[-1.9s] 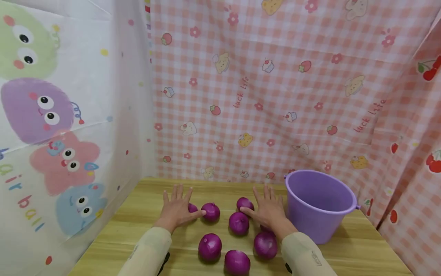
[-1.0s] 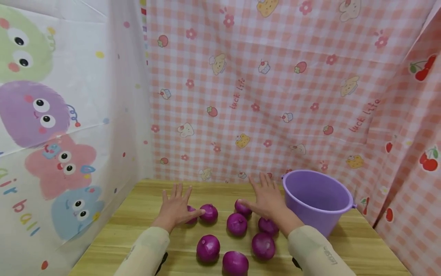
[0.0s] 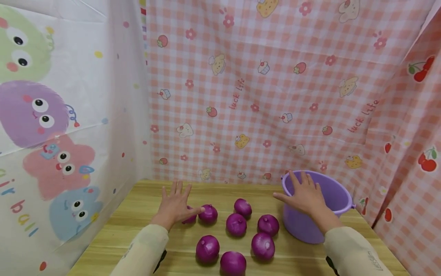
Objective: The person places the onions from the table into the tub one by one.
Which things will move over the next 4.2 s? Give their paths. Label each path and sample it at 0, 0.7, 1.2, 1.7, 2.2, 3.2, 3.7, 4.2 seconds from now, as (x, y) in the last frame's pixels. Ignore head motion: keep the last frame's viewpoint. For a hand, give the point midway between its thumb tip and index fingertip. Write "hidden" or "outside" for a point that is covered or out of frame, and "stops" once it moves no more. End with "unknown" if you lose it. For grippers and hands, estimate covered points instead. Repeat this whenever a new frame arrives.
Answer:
right hand: (279, 179) (306, 184) (326, 191) (325, 194) (321, 193) stops

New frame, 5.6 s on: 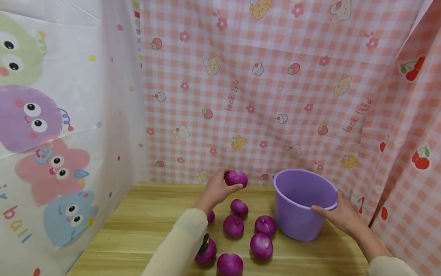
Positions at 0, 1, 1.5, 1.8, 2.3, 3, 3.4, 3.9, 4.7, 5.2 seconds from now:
red onion: (236, 179) (283, 178) (295, 193) (305, 202) hidden hidden hidden hidden hidden hidden
left hand: (235, 176) (281, 176) (291, 179) (284, 177) (267, 174) (238, 178) (223, 194) (203, 221) (203, 243) (204, 245)

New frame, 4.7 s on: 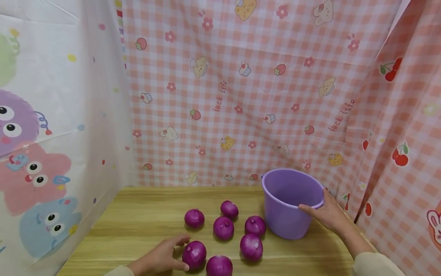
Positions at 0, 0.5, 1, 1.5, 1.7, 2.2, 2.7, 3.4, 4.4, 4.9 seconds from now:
red onion: (194, 255) (194, 254) (195, 254) (195, 245) (196, 240) (204, 227) (218, 212) (242, 191) (283, 181) (285, 202)
left hand: (192, 246) (193, 248) (195, 248) (195, 240) (196, 234) (204, 222) (218, 208) (240, 187) (280, 181) (264, 172)

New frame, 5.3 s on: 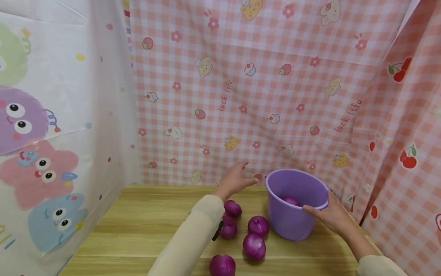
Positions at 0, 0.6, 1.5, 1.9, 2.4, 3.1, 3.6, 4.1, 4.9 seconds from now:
red onion: (198, 216) (198, 216) (198, 216) (198, 216) (198, 216) (198, 217) (198, 217) (197, 214) (201, 201)
left hand: (251, 168) (224, 170) (201, 185) (197, 193) (197, 205) (197, 211) (197, 212) (197, 211) (202, 198)

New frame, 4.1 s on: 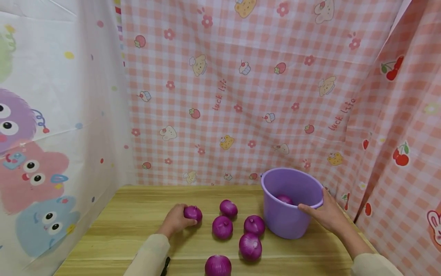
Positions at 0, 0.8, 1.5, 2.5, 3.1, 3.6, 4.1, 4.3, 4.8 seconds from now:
red onion: (192, 215) (197, 202) (215, 184) (251, 170) (270, 176) (282, 196) hidden hidden hidden
left hand: (192, 212) (198, 198) (215, 182) (249, 168) (269, 174) (275, 178) (259, 174) (253, 172) (234, 174)

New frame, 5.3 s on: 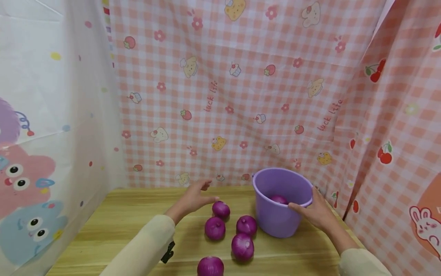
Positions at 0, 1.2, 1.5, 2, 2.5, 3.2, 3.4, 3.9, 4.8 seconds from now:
red onion: (210, 268) (210, 268) (210, 268) (211, 267) (212, 267) (212, 256) (212, 251) (218, 232) (234, 195)
left hand: (216, 186) (207, 240) (208, 251) (208, 258) (208, 260) (211, 248) (211, 243) (217, 225) (233, 191)

